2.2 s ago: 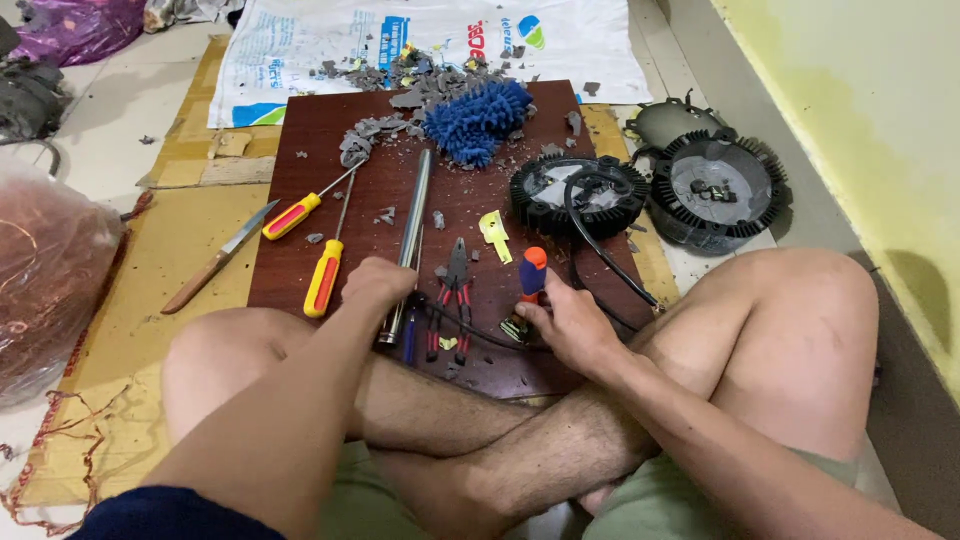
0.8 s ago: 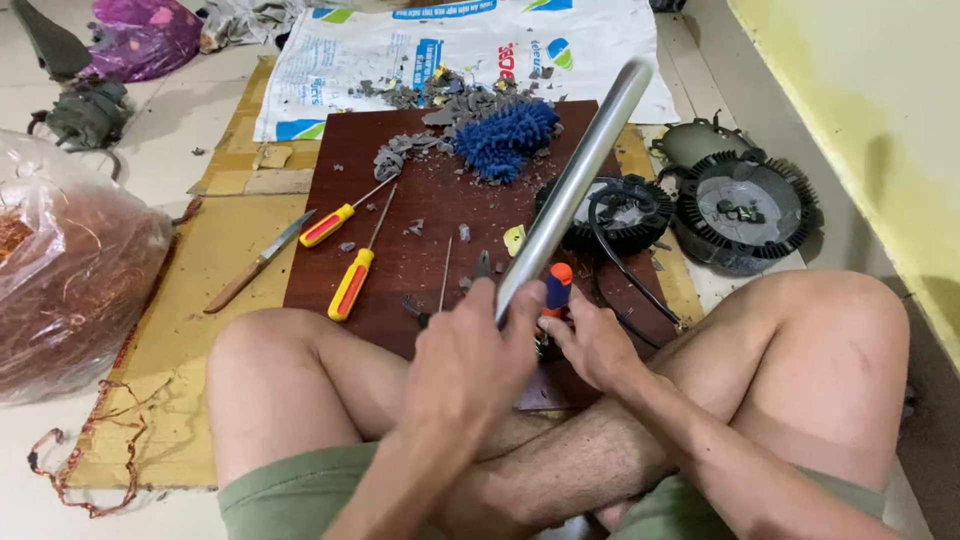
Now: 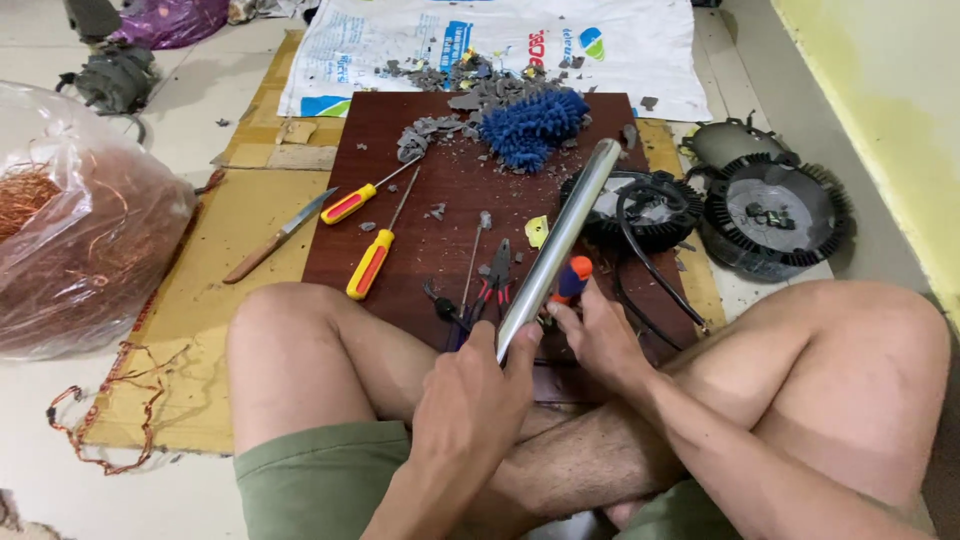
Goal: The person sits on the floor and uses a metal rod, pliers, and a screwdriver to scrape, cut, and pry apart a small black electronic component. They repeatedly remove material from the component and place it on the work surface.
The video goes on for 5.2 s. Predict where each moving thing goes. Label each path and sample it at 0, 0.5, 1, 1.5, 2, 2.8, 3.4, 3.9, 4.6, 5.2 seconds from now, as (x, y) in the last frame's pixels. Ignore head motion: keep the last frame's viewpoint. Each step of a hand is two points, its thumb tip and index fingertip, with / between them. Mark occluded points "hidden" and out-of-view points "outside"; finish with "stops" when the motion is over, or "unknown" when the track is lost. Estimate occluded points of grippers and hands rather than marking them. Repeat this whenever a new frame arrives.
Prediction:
silver metal rod: (554, 255) (551, 258) (556, 186) (509, 204) (429, 242) (445, 241) stops
blue and orange screwdriver: (569, 288) (559, 278) (549, 277) (609, 264) (592, 278) (595, 287) stops
small black component with copper coil: (537, 301) (537, 301) (537, 301) (537, 301) (537, 301) (528, 339) (523, 335) (522, 329) (525, 343) (521, 334)
left hand: (531, 331)/(499, 360) (529, 324)/(488, 344) (534, 271)/(496, 307) (494, 282)/(460, 311) (430, 255)/(412, 267) (522, 345)/(527, 311) (519, 331)/(509, 319) (523, 332)/(512, 316) (530, 347)/(525, 323) (522, 336)/(515, 312)
right hand: (554, 307)/(559, 288) (545, 295)/(557, 286) (539, 297)/(552, 286) (589, 276)/(607, 265) (572, 326)/(598, 290) (530, 328)/(533, 328) (536, 318)/(534, 316) (520, 324)/(521, 315) (531, 328)/(527, 329) (548, 312)/(542, 322)

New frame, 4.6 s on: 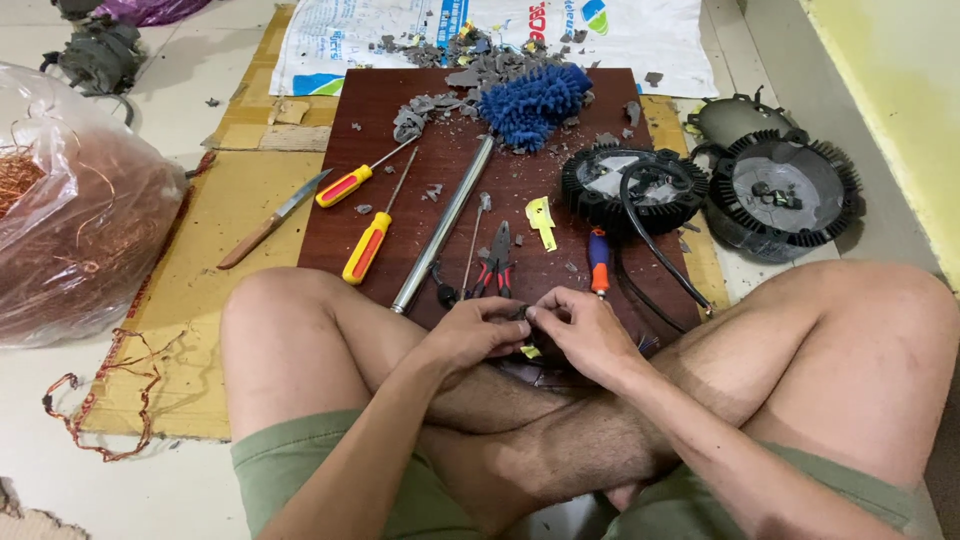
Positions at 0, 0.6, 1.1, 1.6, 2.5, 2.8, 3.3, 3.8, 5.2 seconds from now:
small black component with copper coil: (528, 327) (524, 318) (511, 313) (516, 318) (507, 316) (510, 323) (516, 324) (518, 321) (545, 302)
left hand: (533, 331)/(528, 307) (525, 320)/(518, 295) (510, 327)/(510, 284) (529, 314)/(518, 292) (497, 306)/(512, 286) (502, 315)/(518, 299) (513, 320)/(521, 297) (539, 330)/(523, 300) (582, 299)/(536, 285)
right hand: (534, 312)/(530, 313) (551, 295)/(545, 305) (527, 310)/(524, 300) (538, 305)/(533, 310) (535, 312)/(527, 319) (528, 325)/(524, 317) (528, 326)/(528, 316) (525, 330)/(528, 328) (573, 275)/(552, 290)

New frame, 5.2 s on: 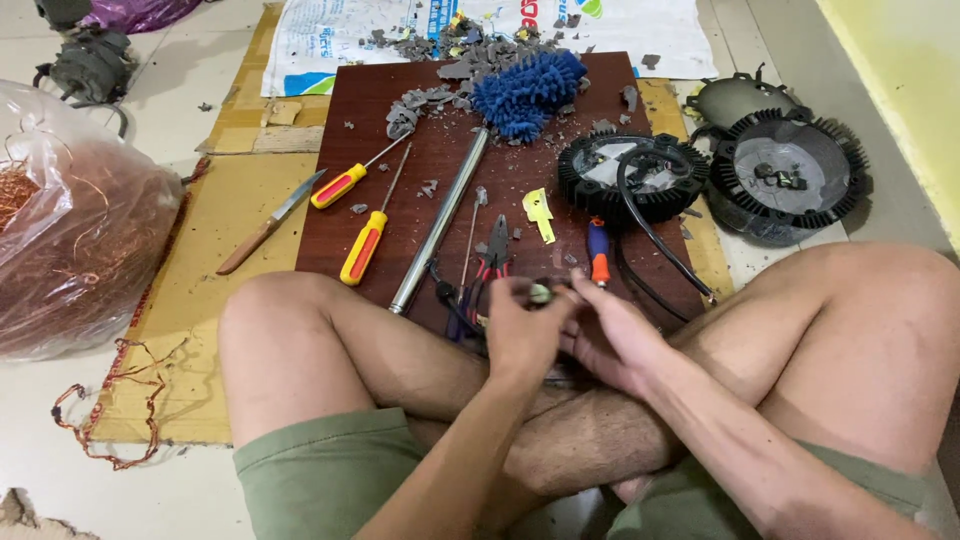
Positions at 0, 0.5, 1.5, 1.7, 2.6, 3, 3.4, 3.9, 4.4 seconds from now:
silver metal rod: (439, 220) (439, 220) (439, 220) (439, 220) (453, 208) (450, 209) (423, 198) (446, 207) (473, 201)
red and black pliers: (495, 262) (499, 259) (554, 298) (552, 300) (490, 281) (490, 281) (490, 281) (493, 276) (511, 255)
small black component with copper coil: (542, 297) (599, 296) (609, 287) (606, 292) (551, 276) (519, 232) (502, 187) stops
left hand: (578, 293)/(532, 280) (505, 278)/(478, 270) (535, 321)/(523, 303) (532, 324)/(523, 303) (471, 263)/(444, 262) (429, 267)/(404, 252) (451, 207)/(429, 241) (454, 233)/(447, 252) (525, 229)/(483, 259)
right hand: (567, 269)/(549, 285) (634, 258)/(593, 267) (641, 257)/(611, 263) (633, 254)/(597, 262) (534, 264)/(546, 266) (506, 207)/(523, 214) (482, 219)/(525, 222) (475, 290)/(514, 259) (482, 234)/(491, 274)

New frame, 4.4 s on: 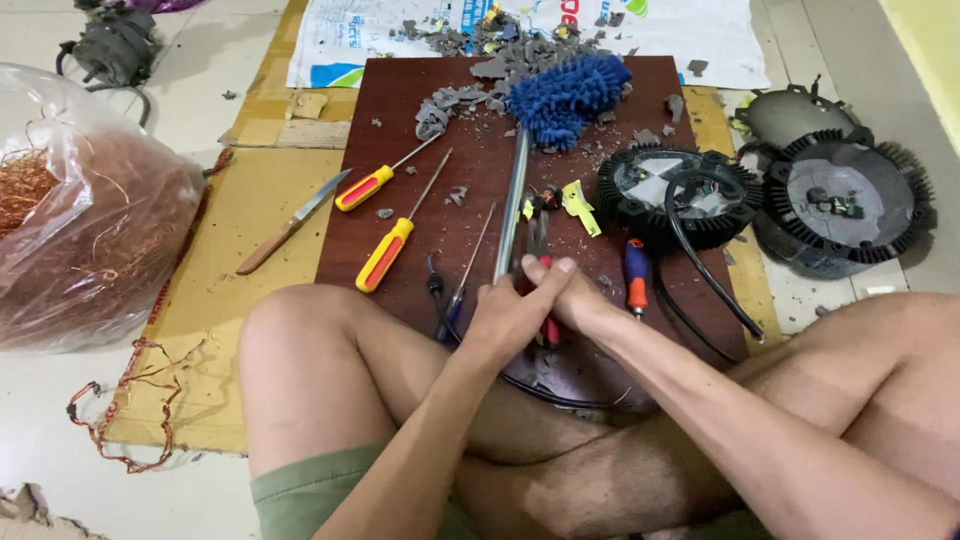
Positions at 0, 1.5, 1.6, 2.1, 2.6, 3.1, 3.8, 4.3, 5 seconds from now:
silver metal rod: (510, 220) (481, 228) stops
red and black pliers: (543, 274) (547, 279) (547, 278) (544, 208) (530, 206) (522, 283) (505, 273) (522, 283) (540, 299)
small black component with copper coil: (542, 201) (542, 201) (542, 201) (542, 201) (542, 201) (553, 314) (556, 295) (586, 290) (602, 289)
left hand: (571, 263)/(516, 283) (538, 328)/(521, 284) (536, 302)/(509, 279) (548, 273)/(521, 237) (538, 267)/(508, 242) (522, 336)/(502, 310) (509, 324)/(491, 310) (524, 334)/(505, 313) (531, 333)/(515, 307)
right hand: (517, 255)/(523, 297) (624, 286)/(627, 269) (624, 284)/(626, 269) (624, 287)/(623, 274) (601, 292)/(601, 270) (546, 326)/(554, 300) (562, 318)/(573, 288) (595, 274)/(587, 294) (607, 274)/(601, 284)

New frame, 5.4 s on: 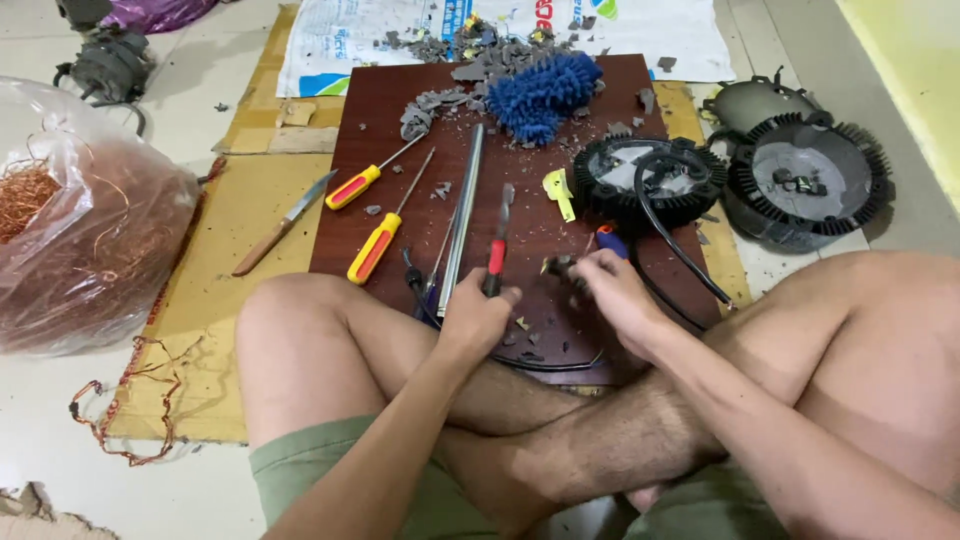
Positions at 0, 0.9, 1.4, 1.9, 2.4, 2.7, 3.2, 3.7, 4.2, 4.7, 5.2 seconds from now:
red and black pliers: (498, 251) (486, 262) (440, 264) (464, 261) (483, 277) (482, 273) (495, 268) stops
small black component with copper coil: (564, 270) (542, 314) (575, 279) (580, 279) (584, 278) (587, 272) (549, 314) (555, 325) (557, 321) (550, 327) (550, 316)
left hand: (517, 297)/(508, 290) (518, 306)/(512, 293) (479, 290)/(472, 282) (502, 299)/(494, 291) (510, 299)/(506, 302) (510, 299)/(499, 303) (529, 304)/(525, 306) (544, 325)/(540, 322) (542, 320)/(539, 320) (553, 339)/(541, 327) (542, 328)/(538, 320)
right hand: (575, 269)/(576, 272) (553, 293)/(540, 300) (586, 263)/(565, 271) (590, 271)/(561, 290) (596, 271)/(571, 289) (590, 262)/(587, 289) (548, 278)/(555, 323) (568, 294)/(565, 332) (560, 296)/(556, 331) (558, 292)/(546, 312) (551, 277)/(549, 313)

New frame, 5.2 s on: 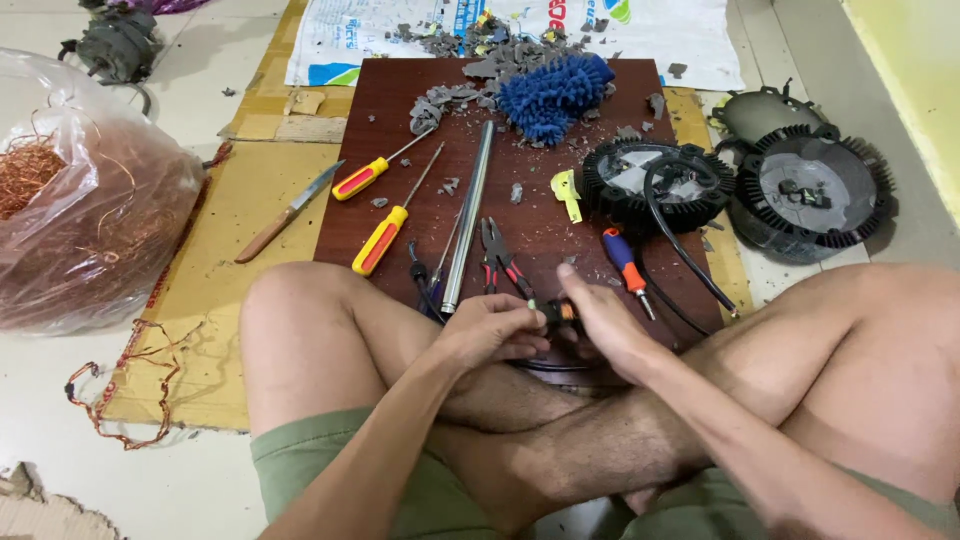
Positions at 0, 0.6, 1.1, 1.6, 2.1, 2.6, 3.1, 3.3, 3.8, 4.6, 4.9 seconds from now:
blue and orange screwdriver: (629, 270) (629, 270) (629, 270) (629, 270) (629, 270) (629, 270) (628, 266) (640, 265) (638, 253) (614, 257) (598, 263)
small black component with copper coil: (555, 314) (553, 313) (550, 303) (550, 311) (570, 273) (575, 285) (575, 285) (575, 285) (578, 289) stops
left hand: (548, 325)/(542, 317) (550, 311)/(544, 316) (543, 307)/(538, 300) (545, 340)/(547, 320) (543, 337)/(538, 316) (540, 347)/(531, 335) (568, 310)/(557, 303) (569, 314)/(557, 301) (565, 298)/(568, 291) (540, 321)/(531, 313) (552, 339)/(562, 318)
right hand: (558, 274)/(554, 310) (560, 290)/(552, 312) (555, 276)/(560, 283) (555, 299)/(549, 294) (569, 278)/(565, 255) (600, 285)/(592, 277) (619, 280)/(632, 275) (618, 283)/(629, 287) (602, 263)/(597, 268) (584, 281)/(612, 262) (583, 286)/(602, 269)

